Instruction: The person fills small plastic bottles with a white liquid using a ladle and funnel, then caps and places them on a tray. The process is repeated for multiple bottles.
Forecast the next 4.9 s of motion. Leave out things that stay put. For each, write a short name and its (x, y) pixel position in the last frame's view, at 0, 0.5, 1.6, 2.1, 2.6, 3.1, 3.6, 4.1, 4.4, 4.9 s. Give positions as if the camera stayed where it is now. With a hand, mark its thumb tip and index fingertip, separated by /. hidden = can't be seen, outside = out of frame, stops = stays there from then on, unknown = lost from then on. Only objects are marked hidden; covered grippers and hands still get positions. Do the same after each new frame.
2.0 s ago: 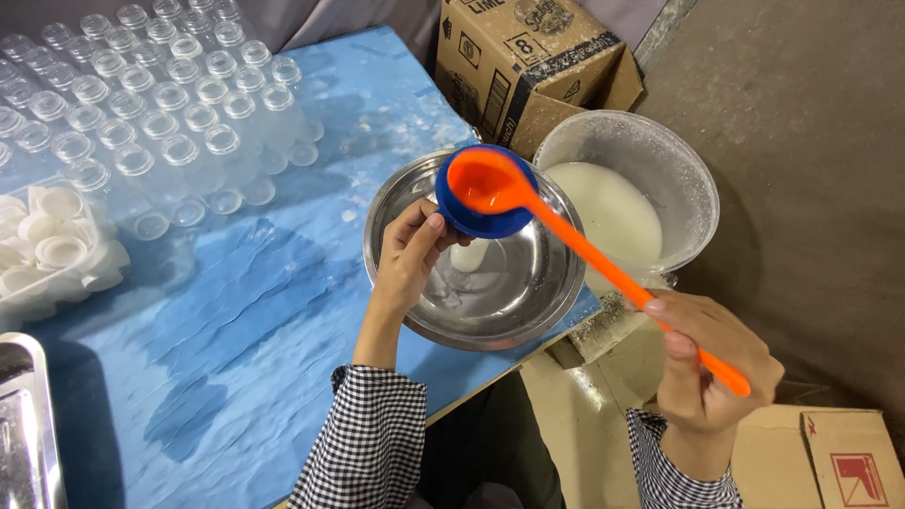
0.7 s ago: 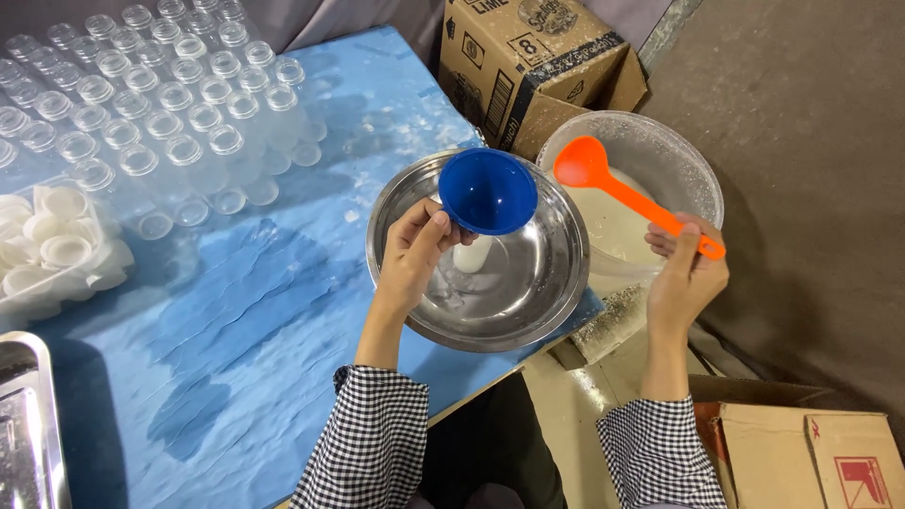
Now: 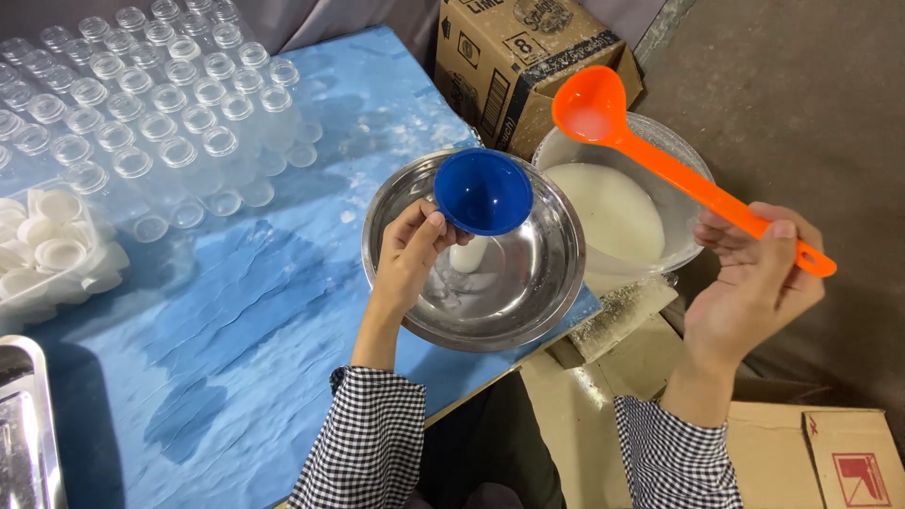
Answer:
orange plastic ladle: (662, 164) (591, 221) (543, 239) (646, 192) (602, 245) (621, 200) (628, 206) (653, 182) (605, 217) (588, 210)
right hand: (784, 222)/(751, 212) (722, 275)/(687, 255) (625, 353)/(613, 329) (735, 335)/(717, 306) (592, 239)/(592, 234) (676, 222)/(659, 215) (696, 237)/(679, 228) (762, 246)/(736, 233) (742, 285)/(712, 270) (710, 311)/(689, 289)

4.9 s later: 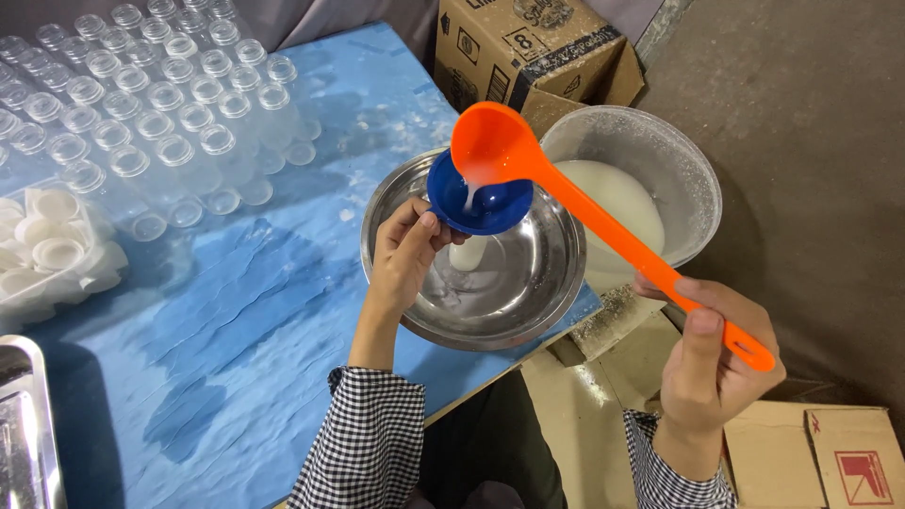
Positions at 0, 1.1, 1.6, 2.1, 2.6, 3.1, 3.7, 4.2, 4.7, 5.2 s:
orange plastic ladle: (583, 209) (552, 231) (557, 235) (604, 203) (527, 227) (521, 219) (507, 245) stops
blue plastic funnel: (479, 192) (479, 192) (480, 194) (430, 162) (428, 205) (417, 217) (425, 227) (451, 251) (452, 253) (430, 259)
left hand: (432, 216)/(441, 229) (431, 217)/(438, 232) (432, 219)/(436, 236) (380, 204)/(387, 216) (416, 201)/(427, 211) (412, 213)/(408, 244) (442, 223)/(434, 214) (446, 226)/(443, 225) (452, 215)/(456, 212) (459, 322)/(453, 250)
right hand: (705, 312)/(685, 289) (652, 328)/(638, 310) (661, 329)/(642, 307) (695, 261)/(679, 244) (578, 239)/(585, 217) (562, 232)/(583, 218) (459, 236)/(464, 213) (473, 236)/(488, 206) (468, 236)/(486, 201) (402, 274)/(420, 231)

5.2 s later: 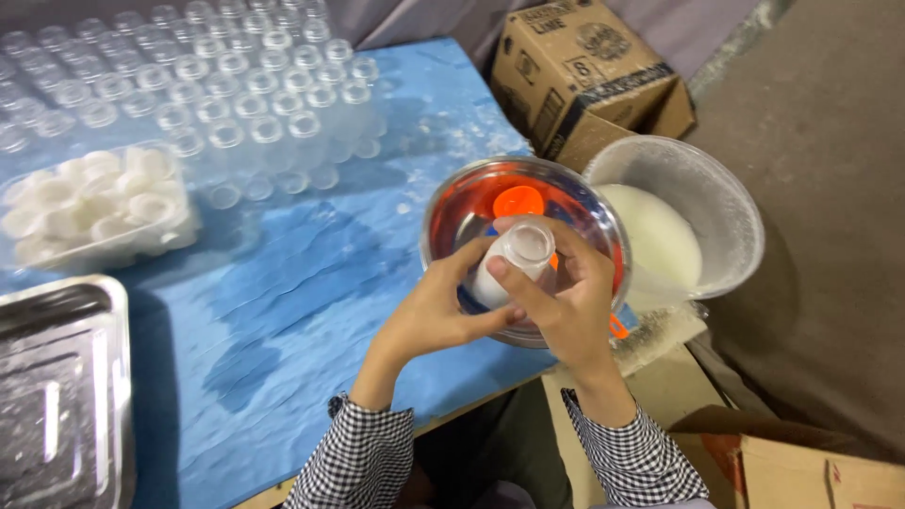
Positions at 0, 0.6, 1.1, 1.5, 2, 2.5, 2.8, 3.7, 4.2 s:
small plastic bottle: (511, 266) (18, 411) (74, 363) (97, 347) (68, 342) (68, 340) (78, 338) (97, 341) (93, 344)
white bottle cap: hidden hidden hidden hidden hidden (159, 211) (150, 218) (104, 307) (128, 307)
left hand: (521, 314)/(520, 248) (275, 345)/(258, 307) (245, 315)/(219, 307) (234, 317)/(215, 306) (223, 310)/(207, 306) (220, 308)/(208, 303) (222, 308)/(210, 307) (231, 313)/(215, 307) (236, 308)/(218, 305)
right hand: (483, 261)/(501, 224) (181, 344)/(186, 306) (153, 345)/(161, 314) (124, 205)/(143, 182) (137, 213)/(151, 200) (147, 226)/(150, 211) (145, 232)/(145, 210) (105, 326)/(74, 304) (132, 323)/(105, 306)

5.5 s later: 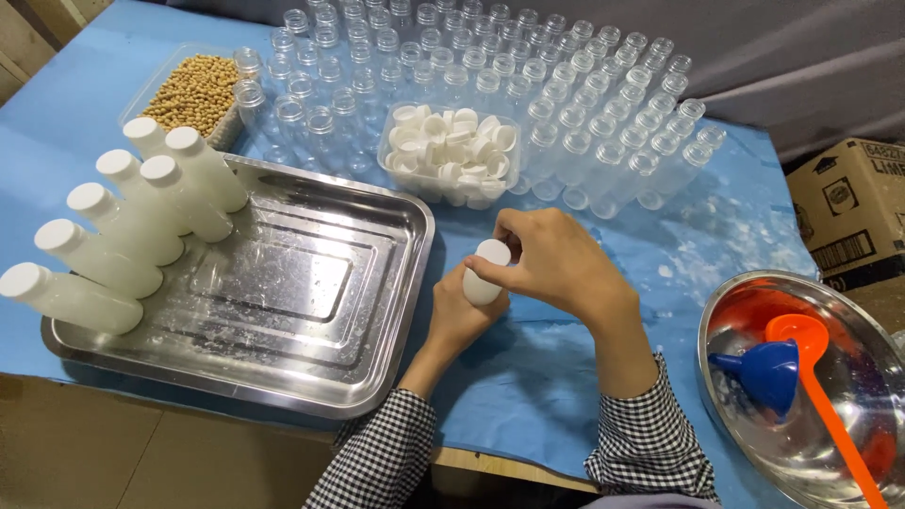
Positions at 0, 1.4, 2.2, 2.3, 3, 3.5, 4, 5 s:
small plastic bottle: (482, 279) (497, 315) (501, 323) (499, 318) (537, 274) (528, 292) (536, 290) (531, 296)
white bottle cap: (492, 254) (505, 310) (521, 315) (523, 314) (551, 281) (569, 261) (572, 256) (577, 262)
left hand: (510, 290)/(489, 278) (526, 335)/(508, 320) (519, 344)/(506, 322) (512, 338)/(504, 310) (515, 321)/(483, 278) (521, 334)/(501, 280) (517, 343)/(503, 287) (519, 342)/(500, 292)
right hand: (468, 264)/(504, 254) (471, 316)/(521, 307) (496, 309)/(546, 321) (501, 306)/(549, 321) (562, 245)/(535, 281) (546, 253)/(527, 266) (548, 252)/(536, 261) (562, 253)/(527, 268)

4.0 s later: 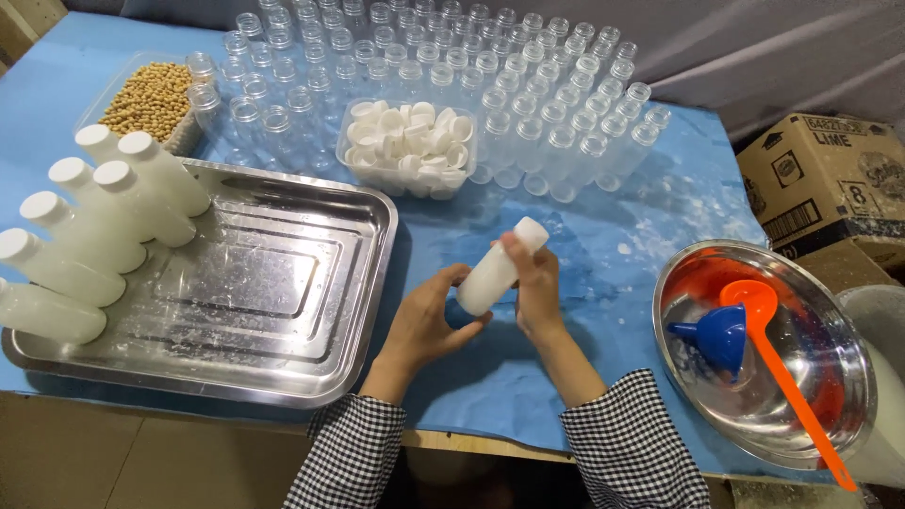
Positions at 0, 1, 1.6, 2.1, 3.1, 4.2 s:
small plastic bottle: (499, 270) (491, 274) (469, 307) (487, 292) (236, 308) (180, 257)
white bottle cap: (530, 235) (533, 238) (489, 277) (521, 247) (245, 264) (171, 234)
left hand: (484, 322)/(466, 269) (482, 318)/(459, 271) (477, 339)/(456, 295) (487, 330)/(460, 285) (288, 321)/(233, 287) (191, 284)/(181, 272)
right hand: (508, 232)/(498, 243) (520, 232)/(489, 249) (460, 288)/(459, 285) (507, 243)/(481, 267) (186, 294)/(209, 272) (142, 294)/(168, 237)

